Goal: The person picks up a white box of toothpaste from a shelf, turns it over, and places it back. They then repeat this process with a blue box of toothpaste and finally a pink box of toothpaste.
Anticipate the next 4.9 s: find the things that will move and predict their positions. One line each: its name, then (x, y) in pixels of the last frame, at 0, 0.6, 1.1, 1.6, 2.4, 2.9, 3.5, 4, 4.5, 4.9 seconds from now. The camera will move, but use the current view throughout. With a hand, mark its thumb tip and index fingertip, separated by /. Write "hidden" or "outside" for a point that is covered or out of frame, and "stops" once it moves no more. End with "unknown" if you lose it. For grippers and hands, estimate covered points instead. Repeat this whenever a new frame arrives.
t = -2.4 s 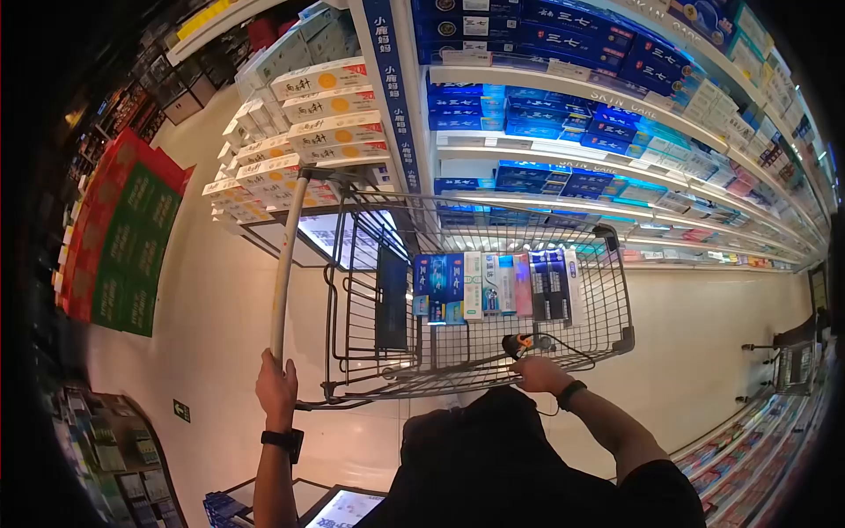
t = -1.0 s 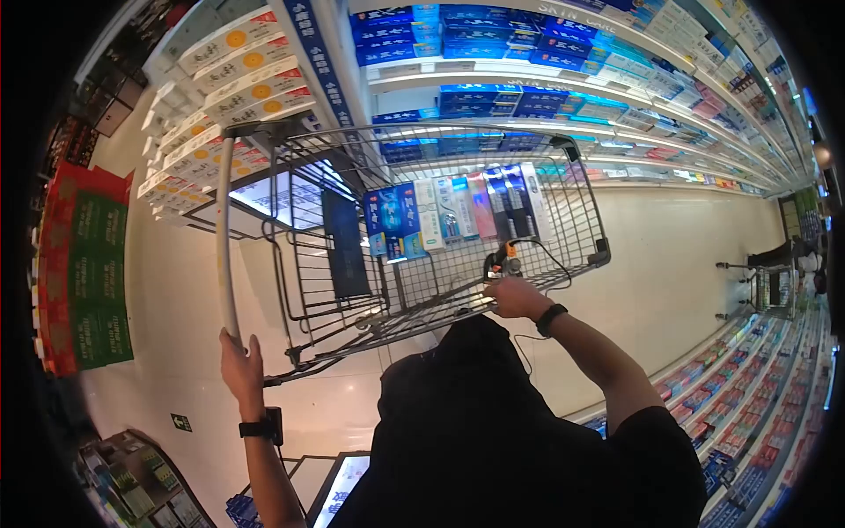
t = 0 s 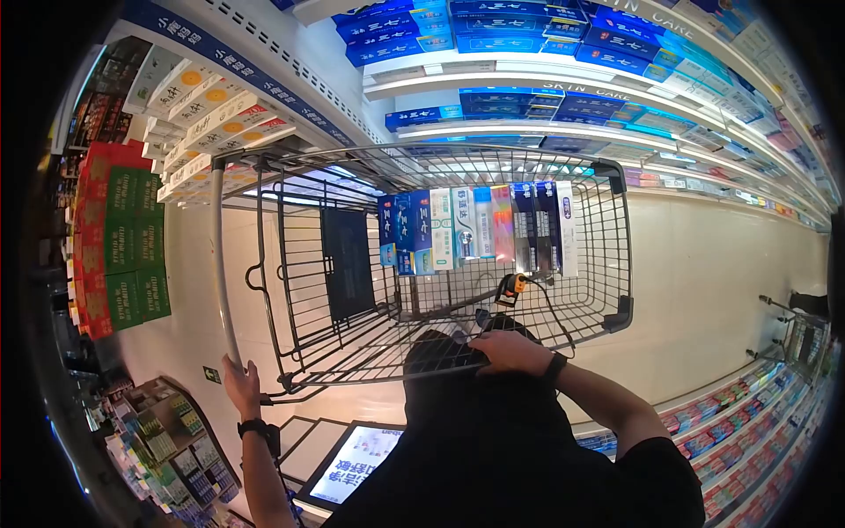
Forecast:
metal shopping cart: (422, 264) (417, 256) (413, 257) (441, 265) (456, 260) (448, 280) (421, 292) (401, 305) (399, 298) (400, 298)
right hand: (479, 372)/(473, 344) (470, 331)/(472, 309) (456, 320)/(459, 300) (493, 316)/(496, 295) (555, 321)/(559, 316) (550, 322)/(560, 316) (555, 321)/(560, 317) (559, 313)/(563, 308) stops

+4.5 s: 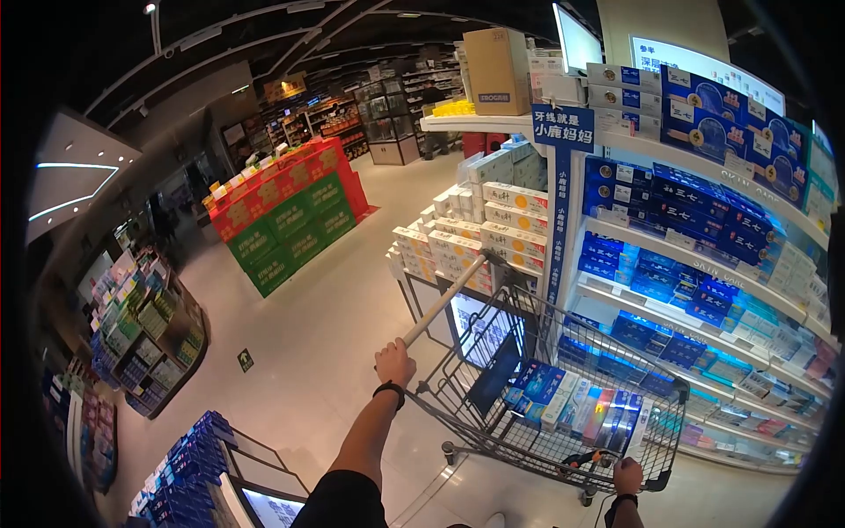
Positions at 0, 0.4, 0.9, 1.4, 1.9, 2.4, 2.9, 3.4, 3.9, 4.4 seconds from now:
metal shopping cart: (548, 387) (549, 386) (565, 392) (563, 397) (561, 398) (562, 399) stops
right hand: (619, 465)/(622, 466) (619, 463)/(622, 465) (619, 461)/(621, 464) (620, 459)/(626, 455) outside outside outside outside outside outside

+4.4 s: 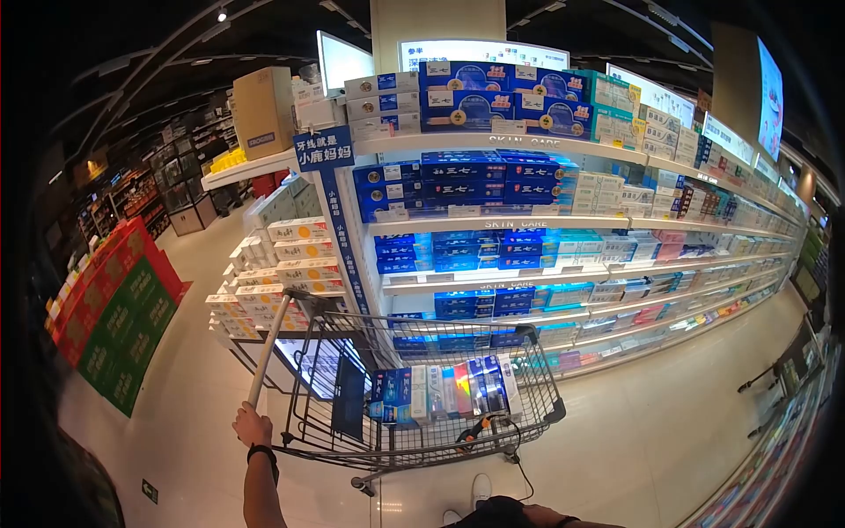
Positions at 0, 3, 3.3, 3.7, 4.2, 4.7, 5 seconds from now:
metal shopping cart: (420, 392) hidden hidden hidden (724, 345) (744, 334) (747, 332)

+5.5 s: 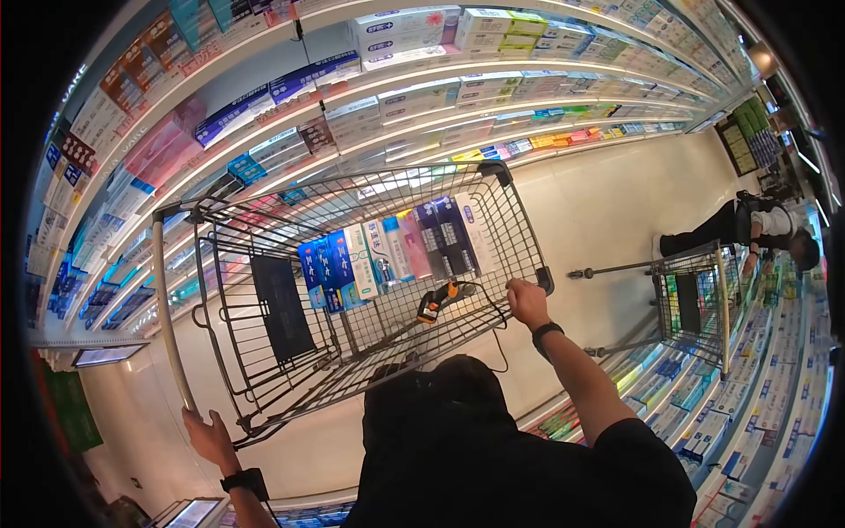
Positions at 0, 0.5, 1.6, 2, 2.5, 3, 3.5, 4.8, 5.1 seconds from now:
white toothpaste box with pink flower: (477, 232) (477, 232) (470, 209) (470, 209) (482, 213) (497, 225) (484, 230) (470, 226) (501, 269)
left hand: (208, 414)/(183, 406) (212, 416)/(187, 409) (219, 425)/(189, 417) (219, 422)/(190, 415) (217, 420)/(189, 413) (277, 352)/(231, 335) (438, 323)/(408, 281) (385, 328)/(350, 287) (393, 296)/(341, 223)
right hand: (510, 288)/(511, 290) (505, 283)/(505, 279) (468, 234)/(481, 216) (470, 234)/(481, 221) (489, 240)/(497, 227) (527, 248)/(515, 223) (518, 257)/(491, 222) (521, 282)/(504, 233) (560, 254)/(529, 214)

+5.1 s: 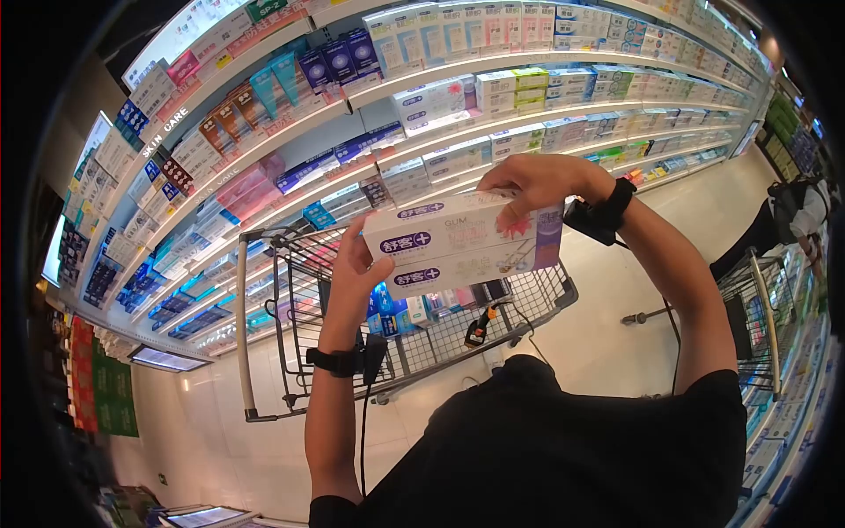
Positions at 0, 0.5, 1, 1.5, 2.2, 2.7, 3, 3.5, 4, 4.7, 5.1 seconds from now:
white toothpaste box with pink flower: (462, 242) (445, 218) (462, 185) (436, 133) (432, 125) (433, 126) (433, 127) (434, 127) (436, 128) (446, 124) (447, 125)
left hand: (390, 258)/(366, 220) (390, 228)/(384, 218) (421, 171)/(411, 163) (411, 124)/(398, 122) (411, 112)/(399, 113) (412, 113)/(400, 115) (414, 115)/(399, 114) stops
right hand: (505, 227)/(486, 207) (533, 156)/(530, 131) (519, 169)/(510, 153) (480, 111)/(480, 103) (471, 107)/(472, 96) (471, 106)/(474, 98) (469, 107)/(476, 95) (470, 112)/(478, 96) (474, 114)/(482, 99) stops

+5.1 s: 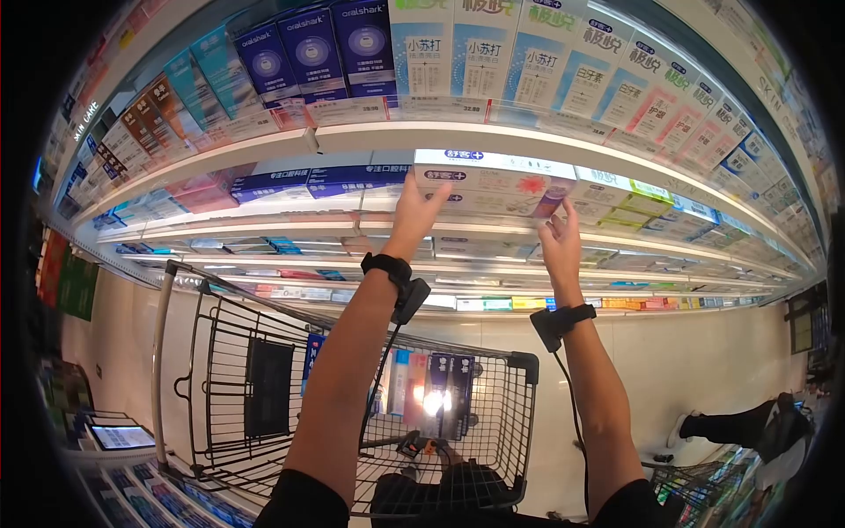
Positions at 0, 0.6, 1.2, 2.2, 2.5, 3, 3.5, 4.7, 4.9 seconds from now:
left hand: (449, 186)/(425, 165) (429, 214)/(421, 193) (429, 210)/(417, 204) (348, 365)/(343, 339) (335, 453)/(333, 431) (324, 495)/(324, 480) (323, 493)/(321, 477) (290, 491)/(288, 481) (280, 479)/(278, 471)
right hand: (543, 225)/(564, 199) (552, 297)/(571, 268) (544, 340)/(559, 314) (483, 380)/(485, 370) (449, 395)/(473, 382) (443, 412)/(465, 392) (444, 413)/(476, 391) (409, 414)/(432, 396) (399, 403)/(420, 385)

